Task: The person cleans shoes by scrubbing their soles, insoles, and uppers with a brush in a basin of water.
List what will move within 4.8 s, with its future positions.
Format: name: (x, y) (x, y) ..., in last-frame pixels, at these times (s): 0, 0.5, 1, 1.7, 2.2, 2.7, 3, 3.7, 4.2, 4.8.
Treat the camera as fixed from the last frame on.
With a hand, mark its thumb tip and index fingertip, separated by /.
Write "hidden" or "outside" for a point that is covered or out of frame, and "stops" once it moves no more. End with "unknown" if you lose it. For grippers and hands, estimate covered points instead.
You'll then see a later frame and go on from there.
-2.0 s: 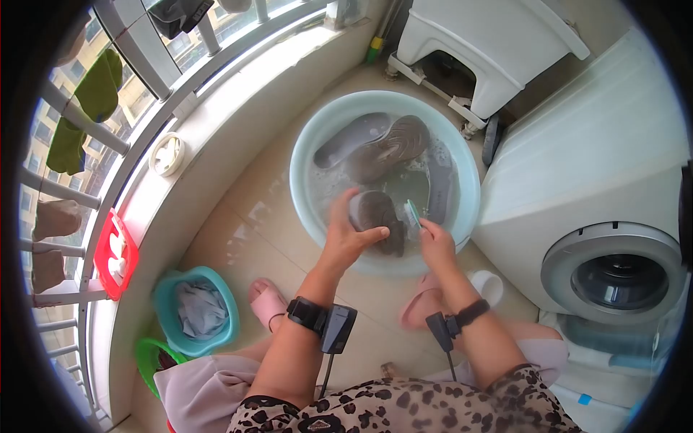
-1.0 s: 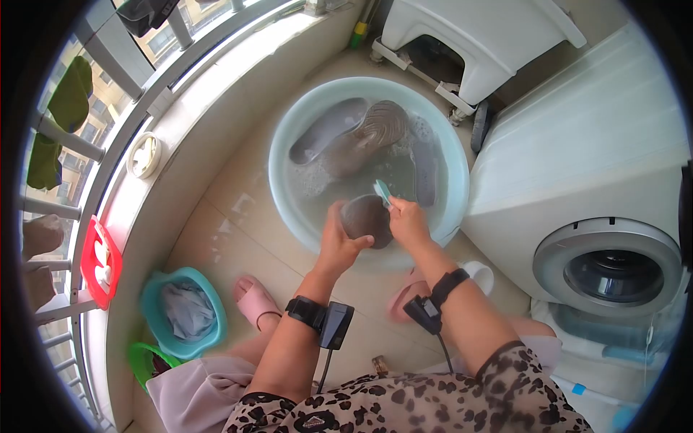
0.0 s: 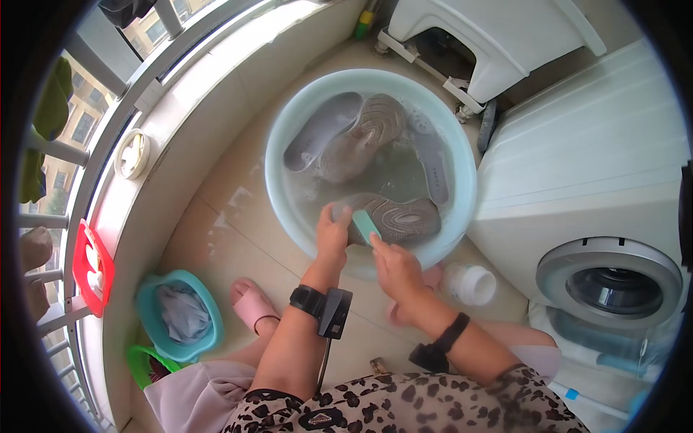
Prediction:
mint green scrub brush: (366, 227) (384, 194) (500, 288) (497, 289) (494, 289) (411, 235) (388, 210) (385, 226) (389, 200) (365, 235)
right hand: (379, 251)/(376, 233) (390, 208)/(389, 197) (518, 295)/(513, 291) (451, 286)/(453, 287) (502, 290)/(497, 287) (427, 258)/(426, 236) (394, 241)/(390, 227) (397, 248)/(394, 235) (404, 222)/(403, 212) (386, 254)/(382, 240)

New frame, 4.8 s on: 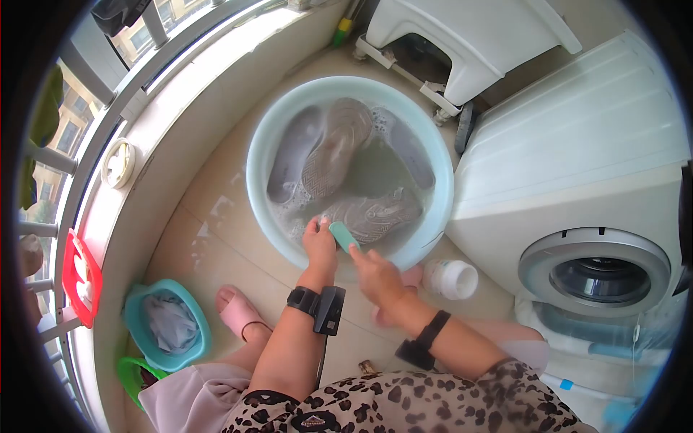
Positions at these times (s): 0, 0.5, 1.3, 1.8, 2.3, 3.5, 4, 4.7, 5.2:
mint green scrub brush: (344, 238) (403, 210) (405, 208) (348, 217) (374, 208) (325, 167) (338, 222) (381, 202) (405, 198)
gray lace-up sneaker: (369, 215) (367, 219) (357, 217) (359, 221) (336, 208) (352, 214) (353, 221) (408, 179) (408, 179)
gray lace-up sneaker: (337, 146) (337, 146) (337, 146) (337, 146) (337, 146) (337, 146) (337, 146) (346, 137) (327, 188)
left hand: (326, 219)/(328, 216) (332, 219)/(335, 216) (313, 213)/(308, 208) (314, 208)/(317, 204) (338, 217)/(320, 203) (350, 232)/(334, 200) (326, 234)/(316, 222) (345, 194)/(330, 150) (303, 200)/(306, 196)
right hand: (366, 255)/(361, 242) (396, 234)/(395, 221) (406, 219)/(407, 218) (356, 244)/(353, 225) (380, 222)/(379, 214) (340, 182)/(336, 163) (355, 245)/(353, 230) (394, 219)/(392, 208) (404, 218)/(398, 224)

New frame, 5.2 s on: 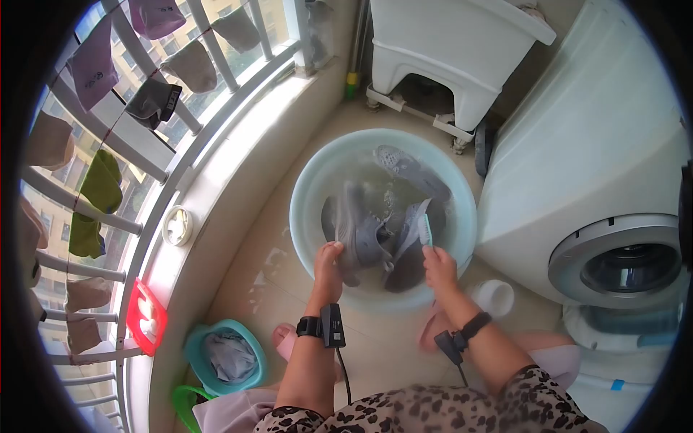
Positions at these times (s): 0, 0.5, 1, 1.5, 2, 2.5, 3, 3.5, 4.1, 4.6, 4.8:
mint green scrub brush: (426, 232) (406, 240) (420, 210) (410, 221) (401, 264) (383, 259) (343, 246) (355, 261) (426, 257) (461, 263) (506, 295)
gray lace-up sneaker: (358, 233) (378, 257) (378, 253) (391, 251) (371, 255) (356, 264) (345, 266) (374, 265) (381, 269) (385, 269) (391, 270)
left hand: (337, 246)/(341, 242) (344, 269)/(363, 259) (337, 260)/(366, 257) (393, 249)/(406, 263) (375, 247)/(386, 247) (372, 270)/(372, 260) (371, 270)/(370, 259) (379, 276)/(381, 269) (394, 276)/(395, 271) (372, 261)/(384, 257) (366, 260)/(383, 256)
right hand: (427, 249)/(423, 255) (400, 278)/(417, 250) (419, 237)/(423, 236) (413, 245)/(418, 246) (406, 290)/(411, 288) (404, 278)/(396, 266) (362, 263)/(353, 252) (374, 278)/(365, 264) (430, 275)/(431, 264) (470, 277)/(469, 266) (519, 299)/(516, 296)

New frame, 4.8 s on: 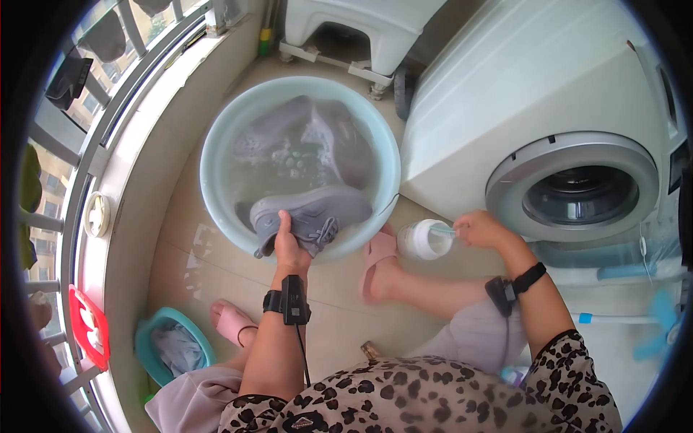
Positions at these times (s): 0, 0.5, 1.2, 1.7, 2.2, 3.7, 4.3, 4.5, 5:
mint green scrub brush: (443, 231) (442, 231) (442, 233) (248, 217) (356, 234) (349, 255) (313, 241) (342, 250) (369, 236)
gray lace-up sneaker: (310, 216) (311, 218) (307, 213) (295, 192) (334, 219) (330, 221) (324, 216) (332, 217) (325, 225)
left hand: (281, 209)/(300, 204) (268, 214)/(290, 206) (294, 211)/(297, 202) (318, 220)/(315, 211) (313, 222)/(339, 212) (353, 257)/(348, 238) (349, 265)/(342, 245) (350, 260)/(343, 238) (344, 235)/(344, 229)
right hand: (458, 234)/(454, 232) (404, 246)/(409, 245) (465, 233)/(457, 234) (283, 228)/(267, 218) (385, 260)/(376, 244) (372, 274)/(371, 265) (335, 257)/(334, 248) (365, 266)/(363, 259) (396, 259)/(385, 242)

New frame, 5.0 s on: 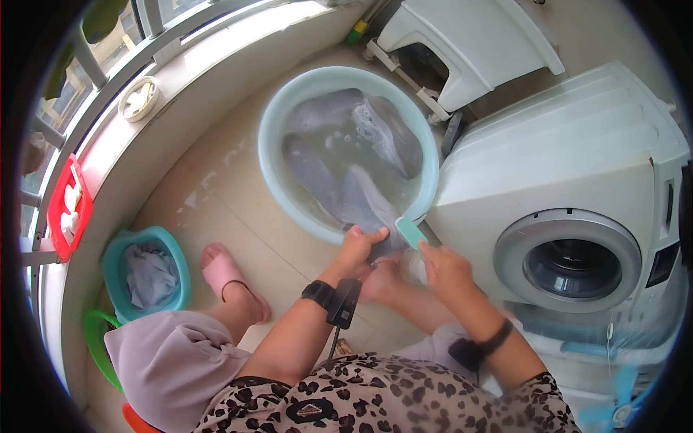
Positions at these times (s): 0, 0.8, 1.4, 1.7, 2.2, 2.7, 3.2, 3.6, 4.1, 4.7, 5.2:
mint green scrub brush: (412, 234) (382, 194) (397, 220) (391, 201) (339, 168) (351, 164) (340, 173) (334, 165) (366, 185) (356, 155) (350, 179)
gray lace-up sneaker: (370, 211) (353, 209) (354, 208) (357, 200) (355, 177) (368, 178) (329, 184) (324, 178) (323, 176) (363, 165) (355, 158)
left hand: (386, 226)/(383, 222) (375, 225)/(374, 222) (370, 211)/(375, 213) (345, 186)/(355, 186) (342, 185)/(344, 180) (362, 194)/(361, 187) (297, 182)/(304, 182) (291, 177)/(298, 176) (288, 172)/(293, 170) (338, 173)/(350, 173) (321, 152)/(355, 154)
right hand: (427, 261)/(422, 244) (397, 206)/(392, 199) (415, 251)/(410, 232) (406, 233)/(404, 212) (360, 201)/(354, 180) (364, 185)/(356, 166) (347, 199)/(349, 181) (341, 195)/(345, 175) (364, 200)/(365, 186) (363, 187)/(363, 162) (361, 213)/(358, 189)

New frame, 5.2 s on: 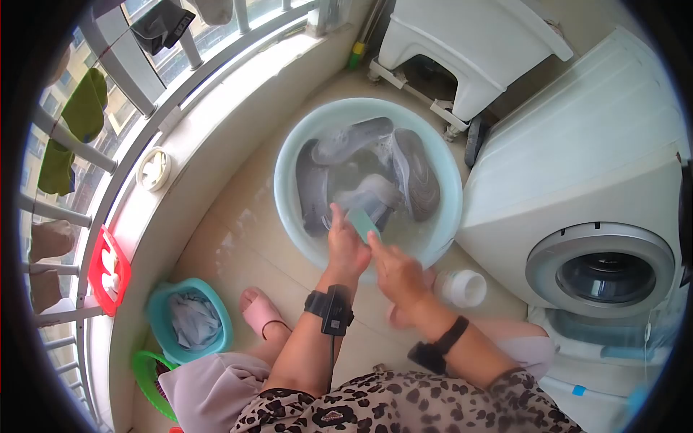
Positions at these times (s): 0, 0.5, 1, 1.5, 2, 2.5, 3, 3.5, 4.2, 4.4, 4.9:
mint green scrub brush: (364, 226) (367, 243) (396, 248) (397, 232) (383, 210) (427, 175) (471, 192) (452, 202) (503, 165) (487, 166) (496, 243)
gray lace-up sneaker: (366, 204) (370, 213) (369, 233) (373, 254) (383, 252) (404, 235) (410, 218) (414, 212) (428, 201) (417, 208) (391, 209)
left hand: (331, 204)/(366, 198) (353, 205)/(369, 205) (363, 235)/(368, 235) (368, 241)/(371, 246) (376, 247)/(379, 245) (398, 259)/(394, 257) (374, 263)/(389, 241) (382, 209)/(405, 203) (384, 212)/(407, 203) (386, 216)/(401, 208) (362, 202)/(382, 195)
right hand: (379, 258)/(373, 235) (378, 261)/(373, 244) (411, 272)/(406, 258) (413, 241)/(407, 237) (392, 217)/(390, 216) (430, 189)/(430, 188) (455, 200)/(454, 192) (441, 260)/(471, 211) (490, 203)/(502, 175) (480, 204)/(489, 176) (517, 256)/(509, 254)

